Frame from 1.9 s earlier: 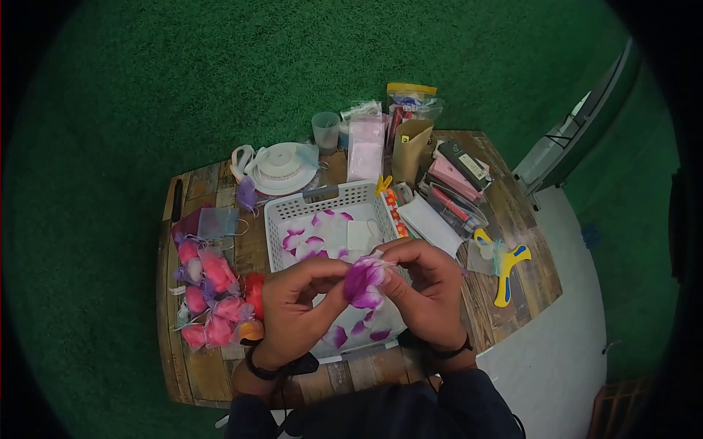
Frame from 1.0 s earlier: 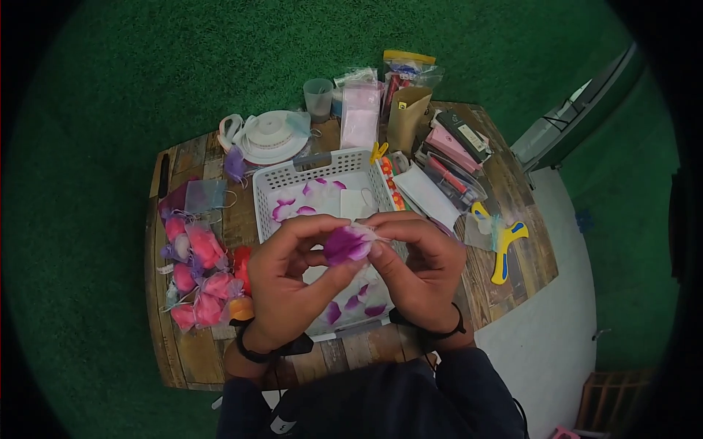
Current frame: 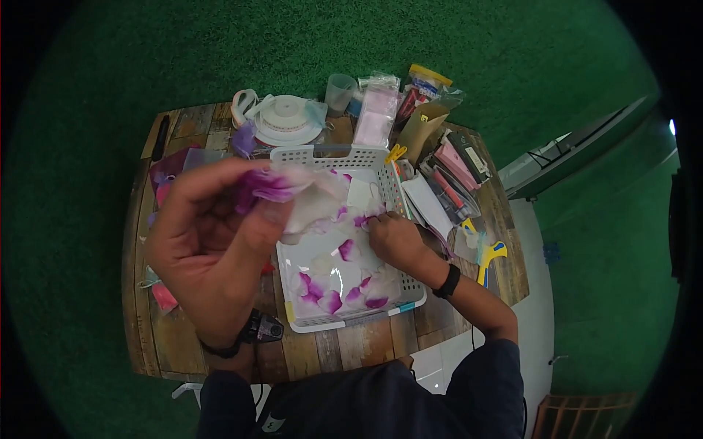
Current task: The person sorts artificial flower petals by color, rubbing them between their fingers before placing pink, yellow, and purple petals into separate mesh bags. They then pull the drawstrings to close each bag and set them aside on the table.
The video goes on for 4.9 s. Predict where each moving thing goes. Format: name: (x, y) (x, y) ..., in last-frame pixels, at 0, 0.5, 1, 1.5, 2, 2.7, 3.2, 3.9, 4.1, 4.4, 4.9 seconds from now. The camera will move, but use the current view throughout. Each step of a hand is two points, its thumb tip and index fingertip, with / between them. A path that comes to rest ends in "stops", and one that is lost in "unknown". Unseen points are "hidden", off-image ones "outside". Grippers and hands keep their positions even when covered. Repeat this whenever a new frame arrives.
stack of purple and white petals: (291, 195) (311, 194) (359, 185) (370, 202) (385, 213) (385, 209) (388, 217) (385, 215) (380, 222) (386, 224) (321, 182)
purple and white petal: (365, 222) (370, 211) (402, 211) (389, 225) hidden hidden hidden hidden hidden hidden hidden
left hand: (273, 202)/(239, 165) (300, 208)/(276, 167) (349, 197)/(343, 167) (371, 211)/(367, 184) (382, 218)/(380, 190) (370, 217)/(370, 187) (371, 223)/(372, 195) (386, 234)/(385, 202) (369, 234)/(376, 205) (385, 235)/(385, 210) (313, 191)/(304, 170)
right hand: (373, 237)/(377, 231) (381, 216)/(379, 210) (408, 210)/(401, 200) (406, 224)/(406, 206) (394, 216)/(395, 199) (411, 219)/(416, 204) (409, 221)/(403, 204) (405, 223)/(401, 207) (398, 233)/(388, 206) (407, 236)/(400, 216) (338, 293)/(328, 286)

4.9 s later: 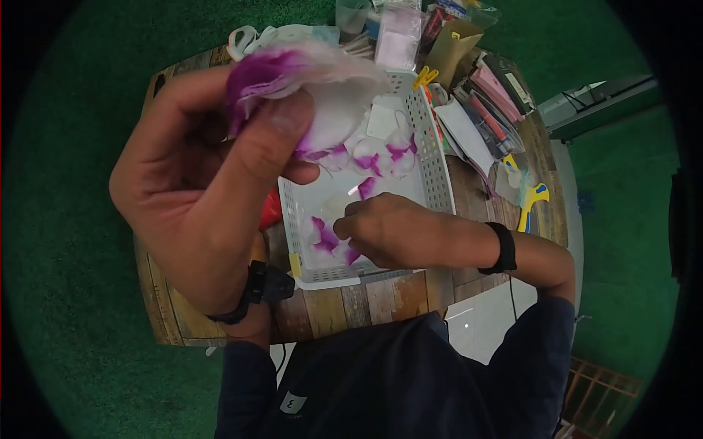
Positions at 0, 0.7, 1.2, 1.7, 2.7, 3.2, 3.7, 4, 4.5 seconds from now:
stack of purple and white petals: (305, 90) (233, 73) (273, 73) (278, 73) (293, 76) (299, 82) (279, 78) (272, 80) (270, 80)
small bunch of purple and white petals: (347, 250) (328, 218) (339, 231) (348, 225) (345, 242) (343, 237) (313, 216) stops
left hand: (292, 107)/(275, 77) (221, 71)/(203, 59) (264, 92)/(251, 66) (273, 89)/(257, 64) (291, 94)/(276, 67) (286, 103)/(270, 74) (261, 109)/(248, 82) (253, 107)/(235, 84) (254, 107)/(235, 83)
right hand: (363, 243)/(351, 235) (339, 216)/(339, 203) (344, 237)/(350, 227) (349, 231)/(349, 227) (345, 247)/(359, 245) (343, 244)/(351, 234) (315, 223)/(315, 205) (313, 214)/(306, 197) (312, 225)/(308, 205)

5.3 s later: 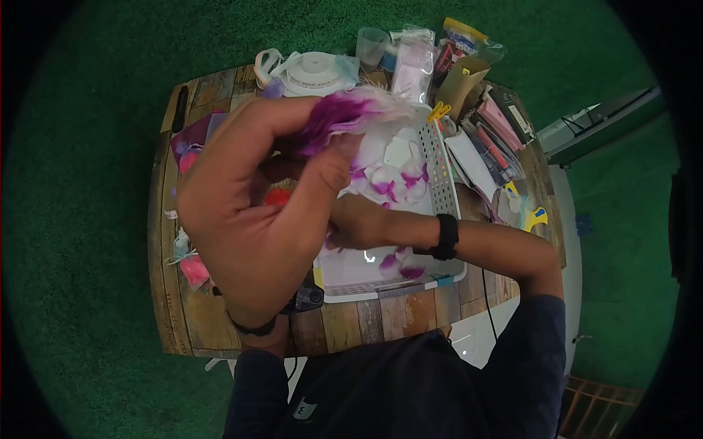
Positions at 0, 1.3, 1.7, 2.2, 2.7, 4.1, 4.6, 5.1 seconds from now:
stack of purple and white petals: (356, 117) (398, 129) (405, 138) (438, 171) (454, 178) (466, 186) (464, 195) (460, 177)
small bunch of purple and white petals: hidden (420, 178) (534, 216) (449, 190) hidden hidden hidden hidden
left hand: (338, 136)/(323, 111) (383, 141)/(373, 110) (384, 157)/(379, 121) (412, 194)/(411, 156) (433, 209)/(448, 131) (462, 194)/(461, 153) (460, 199)/(461, 155) (448, 172)/(441, 145)
right hand: (333, 248)/(329, 230) (440, 176)/(414, 152) (538, 223)/(516, 219) (450, 177)/(433, 156) (481, 176)/(472, 156) (510, 254)/(512, 232) (479, 199)/(493, 191) (471, 236)/(488, 228)

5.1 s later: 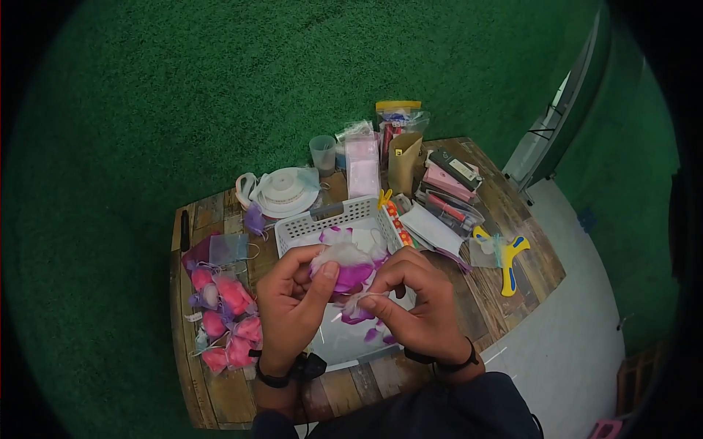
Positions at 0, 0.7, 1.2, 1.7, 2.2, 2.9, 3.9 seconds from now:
stack of purple and white petals: (346, 268) (364, 282) (366, 293) (366, 289) (361, 277) stops
left hand: (331, 269)/(330, 250) (348, 284)/(350, 262) (350, 291)/(352, 267) (352, 289)/(352, 266) (341, 276)/(340, 255) (361, 291)/(354, 263) (368, 298)/(355, 265)
right hand: (363, 304)/(377, 295) (387, 280)/(394, 271) (375, 292)/(387, 270) (380, 284)/(390, 273) (399, 285)/(411, 268) (377, 284)/(392, 276) (377, 277)/(392, 275)

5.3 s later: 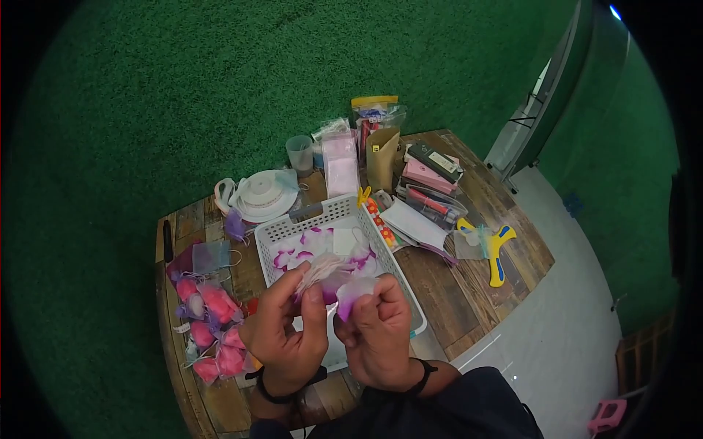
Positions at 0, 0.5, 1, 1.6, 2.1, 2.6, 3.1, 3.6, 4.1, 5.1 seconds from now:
stack of purple and white petals: (323, 277) (343, 278) (327, 284) (337, 285) (331, 279) (341, 284) (339, 284) (350, 285) (344, 281) (344, 286)
left hand: (317, 287)/(299, 266) (335, 294)/(323, 271) (316, 282)/(308, 266) (326, 282)/(320, 266) (319, 275)/(312, 262) (333, 286)/(324, 272) (322, 279)/(318, 266) (338, 286)/(333, 267) (338, 287)/(327, 262) (332, 285)/(329, 266)
right hand: (376, 301)/(371, 299) (354, 281)/(359, 282) (367, 306)/(388, 294) (351, 285)/(362, 276) (353, 312)/(364, 299) (350, 289)/(363, 272) (371, 285)/(381, 278) (364, 283)/(374, 265) (392, 285)/(403, 281) (379, 284)/(390, 277)

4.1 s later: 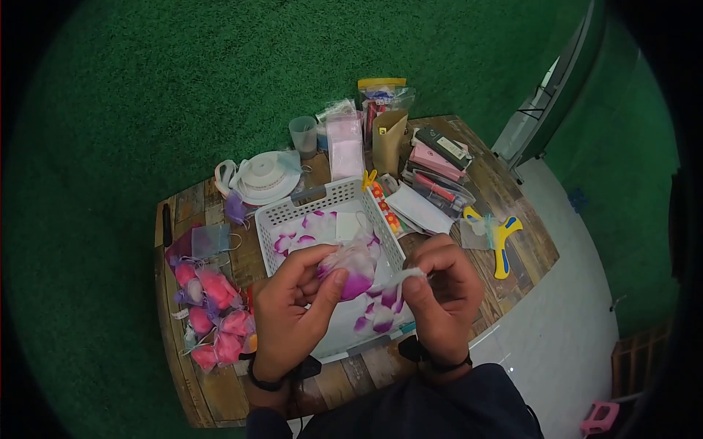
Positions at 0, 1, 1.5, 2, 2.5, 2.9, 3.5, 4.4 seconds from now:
stack of purple and white petals: (348, 271) (348, 276) (356, 281) (354, 282) (353, 280) (362, 277) (346, 278) (235, 257)
left hand: (341, 277)/(330, 250) (334, 275)/(332, 254) (347, 289)/(342, 262) (346, 290)/(338, 263) (345, 286)/(337, 260) (358, 288)/(350, 259) (336, 283)/(324, 253) (221, 262)/(204, 242)
right hand: (399, 278)/(411, 273) (385, 276)/(397, 269) (360, 280)/(379, 276) (378, 285)/(388, 281) (364, 301)/(373, 294) (372, 274)/(386, 262) (387, 258)/(376, 249) (364, 237)/(365, 232)

